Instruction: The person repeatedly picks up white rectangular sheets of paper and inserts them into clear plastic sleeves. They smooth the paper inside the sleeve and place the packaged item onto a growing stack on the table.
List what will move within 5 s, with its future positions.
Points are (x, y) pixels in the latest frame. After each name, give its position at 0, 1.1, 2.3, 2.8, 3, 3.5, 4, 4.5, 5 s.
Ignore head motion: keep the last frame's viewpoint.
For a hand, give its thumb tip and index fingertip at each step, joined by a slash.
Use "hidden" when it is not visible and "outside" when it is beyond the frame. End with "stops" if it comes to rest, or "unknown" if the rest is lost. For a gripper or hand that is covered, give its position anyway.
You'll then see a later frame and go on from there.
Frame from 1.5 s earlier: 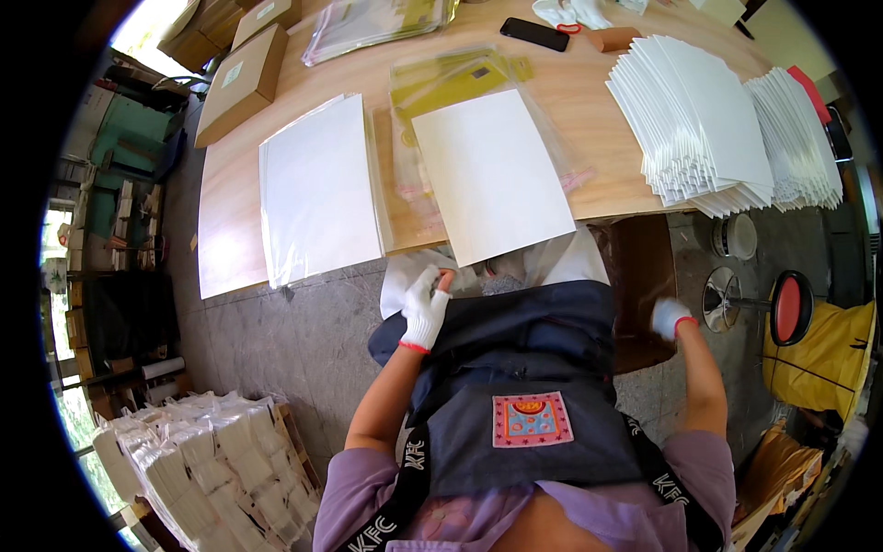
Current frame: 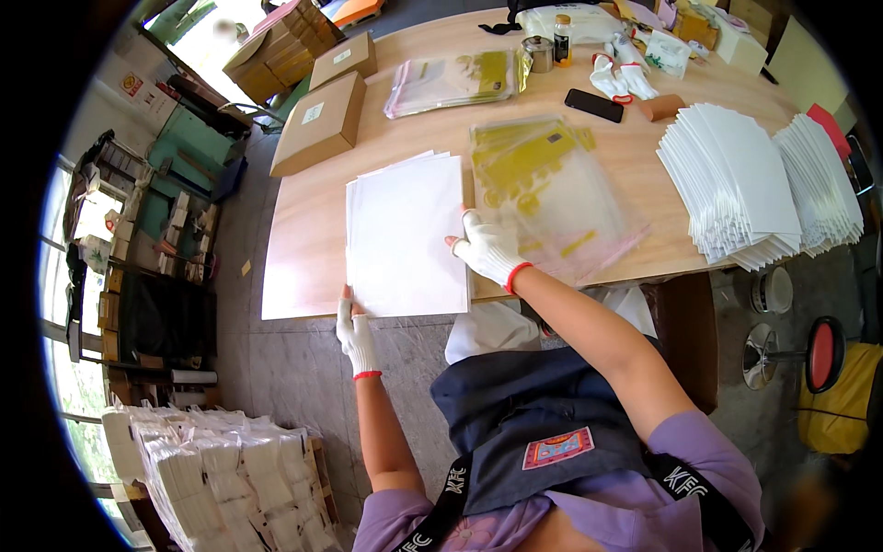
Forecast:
white paper sheet: (756, 171) (769, 187) (631, 311) (619, 277) (625, 275) (613, 293) (553, 226) (556, 225) (554, 232)
clear plastic sleeve: hidden (571, 204) (551, 196) (547, 196) (551, 194) (554, 217) (555, 228) (557, 229) (556, 236)
left hand: (354, 312)/(347, 289) (571, 291)/(580, 264) (520, 248)/(528, 236) (520, 237)/(530, 227) (528, 248)/(544, 235) (573, 288)/(583, 278) (567, 313)/(573, 312) (538, 315)/(544, 324) (516, 326)/(515, 314)
right hand: (448, 242)/(465, 213) (743, 229)/(747, 222) (709, 313)/(694, 298) (680, 312)/(670, 296) (681, 310)/(671, 296) (663, 341)/(654, 335) (597, 305)/(584, 301) (551, 323)/(554, 317) (702, 390)/(707, 389)

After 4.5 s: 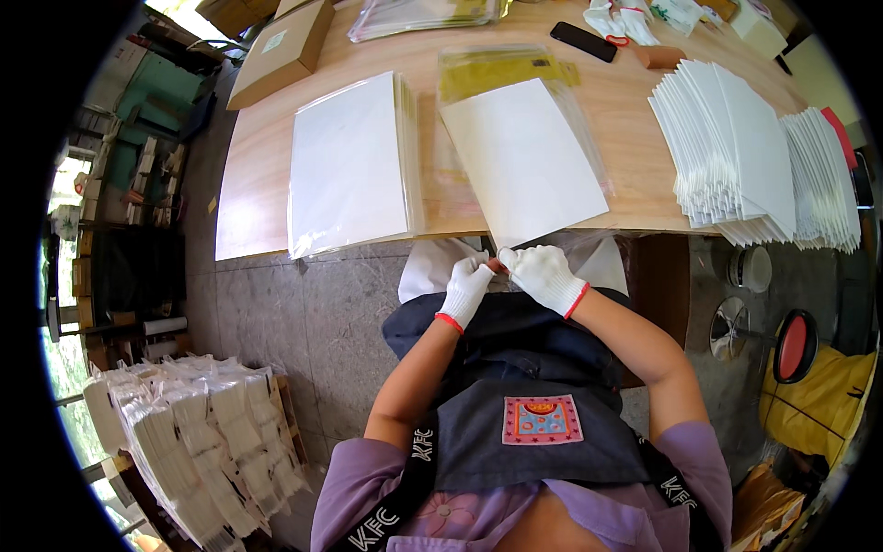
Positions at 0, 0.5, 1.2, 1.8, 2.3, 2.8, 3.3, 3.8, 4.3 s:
white paper sheet: (524, 160) (521, 168) (512, 188) (511, 183) (525, 174) (355, 162) (356, 163) (346, 160) (346, 160)
clear plastic sleeve: (524, 164) (523, 172) (514, 190) (512, 185) (523, 175) (354, 164) (356, 164) (345, 163) (345, 163)
left hand: (497, 257)/(503, 267) (473, 266)/(472, 254) (461, 256)/(453, 246) (452, 246)/(453, 239) (468, 237)/(461, 224) (299, 236)/(291, 218) (297, 240)/(292, 220) (464, 205)/(472, 185) (498, 176)/(504, 160)
right hand: (511, 267)/(515, 260) (669, 355)/(674, 354) (608, 243)/(617, 245) (606, 237)/(599, 233) (598, 251)/(588, 255) (418, 212)/(427, 215) (507, 194)/(511, 189) (582, 187)/(577, 174) (738, 191)/(746, 188)

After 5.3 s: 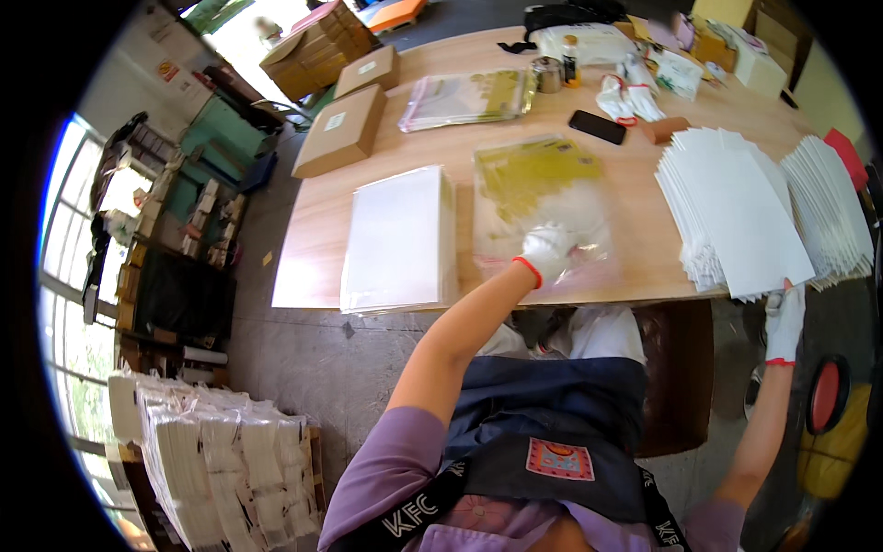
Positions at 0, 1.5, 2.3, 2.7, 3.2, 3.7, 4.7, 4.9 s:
white paper sheet: (756, 221) (601, 311) (562, 244) (561, 246) (559, 256) (555, 260) (396, 239) (396, 239)
clear plastic sleeve: (545, 214) (546, 227) (562, 247) (561, 250) (559, 260) (555, 262) (395, 242) (395, 242)
left hand: (570, 253)/(572, 244) (538, 282)/(535, 266) (544, 330)/(551, 332) (521, 326)/(527, 329) (508, 336)/(505, 329) (507, 316)/(501, 309) (335, 308)/(319, 293) (341, 320)/(324, 301)
right hand: (787, 284)/(785, 273) (661, 368)/(656, 349) (571, 335)/(564, 329) (535, 335)/(541, 330) (668, 379)/(677, 375) (618, 311)/(623, 321) (574, 270)/(566, 269) (755, 277)/(750, 271)

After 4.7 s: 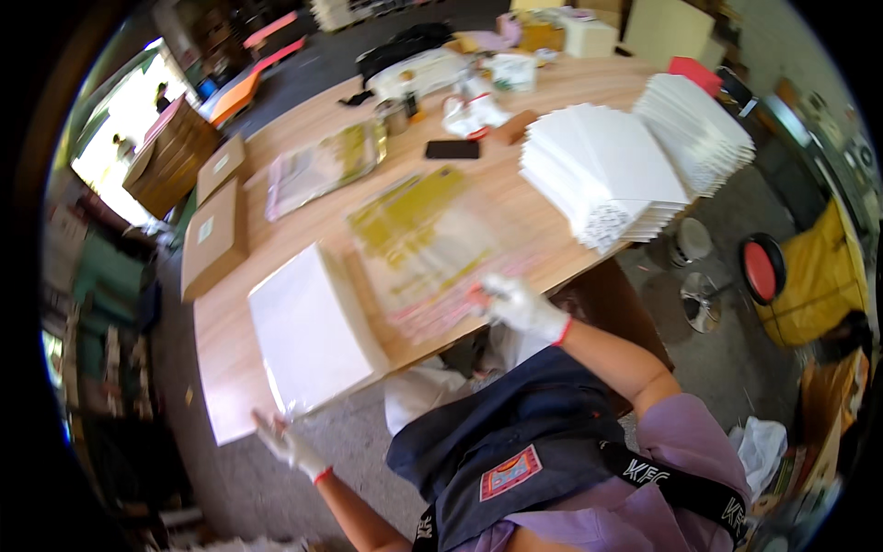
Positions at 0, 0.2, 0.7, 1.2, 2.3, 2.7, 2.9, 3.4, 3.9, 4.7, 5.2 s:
white paper sheet: (631, 156) (631, 156) (638, 159) (585, 277) (540, 298) (532, 313) (497, 303) (454, 271) (451, 276) (450, 284) (451, 262)
clear plastic sleeve: (430, 255) (430, 255) (430, 255) (431, 249) (430, 251) (444, 262) (472, 287) (455, 275) (452, 280) (451, 286) (452, 265)
left hand: (278, 421)/(256, 411) (290, 431)/(266, 418) (480, 317)/(472, 293) (455, 279)/(451, 272) (454, 304)/(454, 281) (527, 318)/(518, 303) (521, 345)/(516, 333) (464, 360)/(469, 358) (450, 366)/(454, 366) (439, 362)/(433, 359) (419, 322)/(412, 307)
right hand: (485, 290)/(477, 293) (650, 219)/(644, 216) (681, 201)/(678, 203) (662, 277)/(646, 267) (601, 316)/(590, 307) (605, 333)/(591, 331) (554, 332)/(545, 333) (490, 352)/(484, 347) (566, 297)/(563, 300) (523, 301)/(531, 294) (510, 281)/(509, 271)

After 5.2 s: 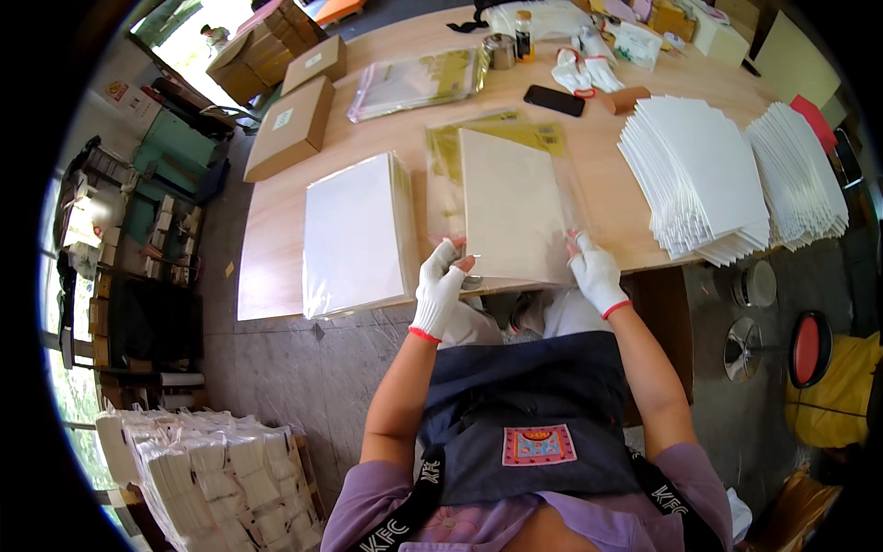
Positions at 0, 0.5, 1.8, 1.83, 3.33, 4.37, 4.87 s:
white paper sheet: (517, 210) (422, 198) (349, 237) stops
clear plastic sleeve: (517, 213) (422, 200) (349, 240) stops
white paper sheet: (720, 166) (720, 166) (718, 165) (717, 165) (572, 269) (518, 219) (519, 220)
clear plastic sleeve: hidden hidden (498, 194) (497, 195) (498, 182) (519, 223) (519, 224)
left hand: (465, 258)/(464, 242) (345, 264)/(347, 240) (517, 261)/(517, 233) (514, 256)/(513, 227) (475, 229)/(491, 215) (535, 306)/(542, 306) (481, 307)/(490, 310)
right hand: (570, 248)/(572, 238) (489, 232)/(490, 245) (731, 222)/(724, 226) (729, 221)/(723, 225) (629, 314)/(621, 295) (556, 294)/(540, 290) (497, 312)/(500, 304)

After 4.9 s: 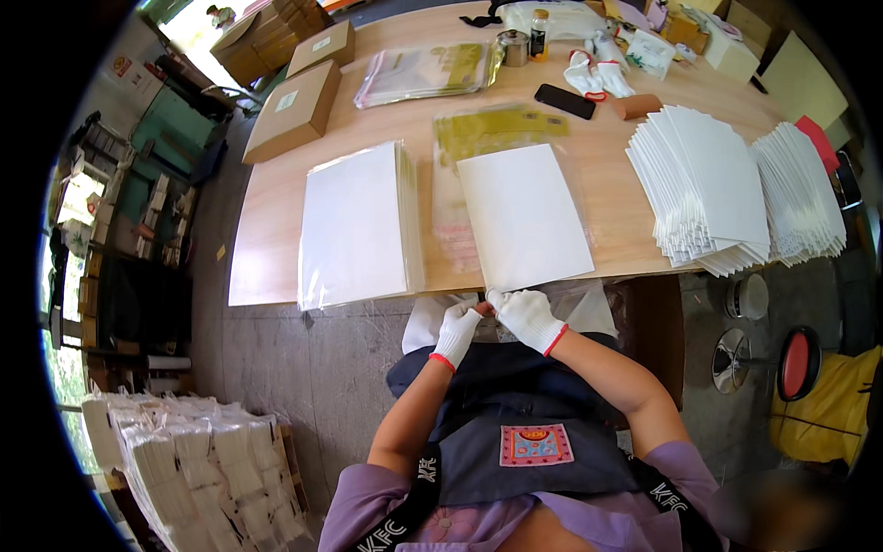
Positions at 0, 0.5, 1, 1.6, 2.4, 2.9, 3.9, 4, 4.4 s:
white paper sheet: (524, 217) (526, 227) (513, 233) (440, 213) (353, 222) stops
clear plastic sleeve: (524, 221) (526, 231) (513, 235) (439, 216) (353, 225) stops
white paper sheet: (723, 177) (723, 177) (723, 177) (723, 177) (734, 186) (737, 191) (560, 308) (573, 286) (587, 267)
left hand: (481, 302)/(489, 305) (476, 317)/(476, 307) (475, 304)/(470, 298) (378, 293)/(371, 274) (369, 327)/(364, 316) (513, 252)/(514, 227) (479, 238)/(488, 223) (471, 237)/(479, 224) (484, 236)/(502, 219)
right hand: (498, 309)/(501, 301) (652, 368)/(657, 355) (578, 288)/(589, 286) (518, 280)/(513, 285) (712, 241)/(724, 232) (719, 259)/(726, 246) (637, 315)/(623, 296) (636, 313)/(628, 294) (641, 307)/(630, 293)

